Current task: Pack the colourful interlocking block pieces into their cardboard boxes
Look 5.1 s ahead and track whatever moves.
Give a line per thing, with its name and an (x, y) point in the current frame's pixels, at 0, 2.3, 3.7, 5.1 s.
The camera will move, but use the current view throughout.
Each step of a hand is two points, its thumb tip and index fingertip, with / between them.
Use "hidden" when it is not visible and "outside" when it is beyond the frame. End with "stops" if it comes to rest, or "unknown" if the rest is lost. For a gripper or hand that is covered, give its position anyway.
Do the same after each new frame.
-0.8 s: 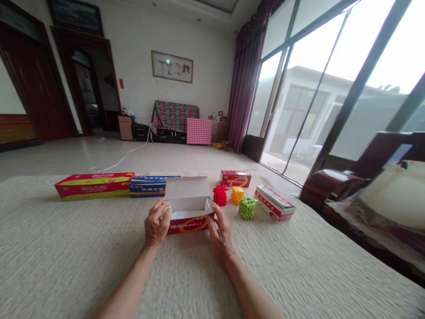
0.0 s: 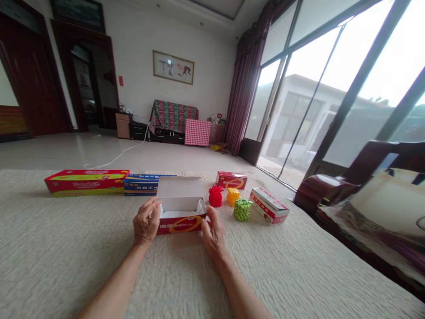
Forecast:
red triangular block piece: (216, 189) (216, 189) (216, 190) (217, 226)
left hand: (158, 206)/(161, 204) (154, 206)/(157, 204) (153, 206)/(158, 204) (148, 206)/(153, 204)
right hand: (204, 220)/(204, 208) (221, 192)/(209, 187) (223, 193)/(215, 191) unknown

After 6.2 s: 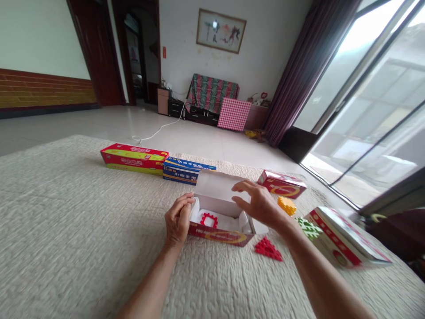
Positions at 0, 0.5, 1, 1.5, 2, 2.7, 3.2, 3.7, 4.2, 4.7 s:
red solid square piece: (261, 197) (261, 197) (263, 198) (220, 212) (211, 221) (208, 219) stops
right hand: (236, 198)/(233, 192) (270, 205)/(254, 192) (266, 204)/(256, 193) (218, 221)/(213, 207) (225, 222)/(225, 223) (217, 224)/(217, 219) (213, 227)/(213, 219) (214, 225)/(213, 221) (214, 227)/(212, 221) (213, 225)/(215, 221)

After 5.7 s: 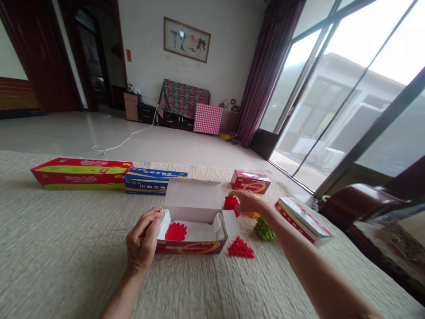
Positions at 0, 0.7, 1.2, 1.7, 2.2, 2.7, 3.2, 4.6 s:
red square frame piece: (232, 201) (204, 222) (200, 233) (200, 233) (200, 233) (200, 233) (200, 233) hidden
red solid square piece: hidden (230, 203) (230, 203) (230, 203) (230, 203) (234, 196) (205, 223) (201, 232)
right hand: (240, 206)/(228, 198) (208, 234)/(199, 220) (224, 209)/(218, 201) (238, 208)/(226, 200) (238, 208)/(228, 201) (237, 203)/(229, 195) (209, 233)/(201, 222) (235, 207)/(228, 200)

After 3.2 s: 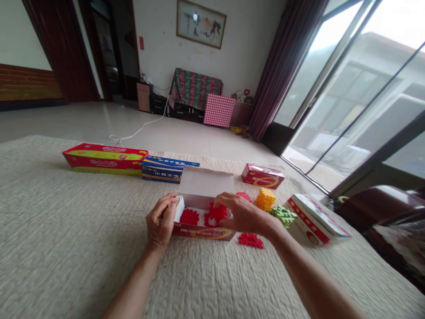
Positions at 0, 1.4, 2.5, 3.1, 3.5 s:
red solid square piece: (218, 211) (212, 220) stops
red square block piece: (244, 196) (243, 195) (190, 217) stops
right hand: (222, 221)/(214, 210) (247, 199)/(240, 192) (204, 206)/(202, 208) (251, 203)/(239, 193) (250, 197)/(243, 188)

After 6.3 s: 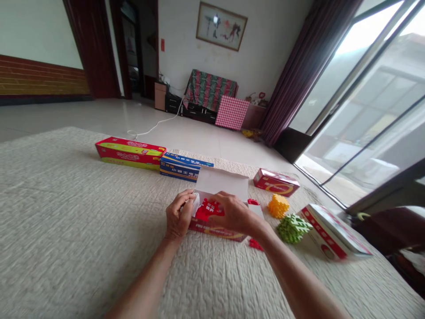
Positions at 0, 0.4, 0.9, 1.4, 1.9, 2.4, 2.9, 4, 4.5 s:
red lattice square piece: (212, 206) (206, 215) stops
red round-holed square piece: hidden hidden (253, 203) (257, 202) (257, 189) (234, 208) (230, 217) stops
right hand: (211, 217)/(208, 206) (216, 210)/(210, 199) (260, 202)/(252, 194) (256, 207)/(252, 202) (253, 198)/(253, 182) (235, 217)/(230, 206) (239, 220)/(232, 210) unknown

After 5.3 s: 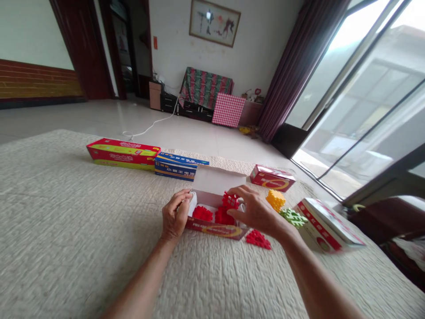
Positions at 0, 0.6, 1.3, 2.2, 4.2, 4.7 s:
red lattice square piece: (230, 201) (228, 212) (227, 213) (227, 213) stops
right hand: (233, 208)/(228, 195) (237, 216)/(229, 205) (234, 217)/(229, 209) (241, 215)/(239, 218) unknown

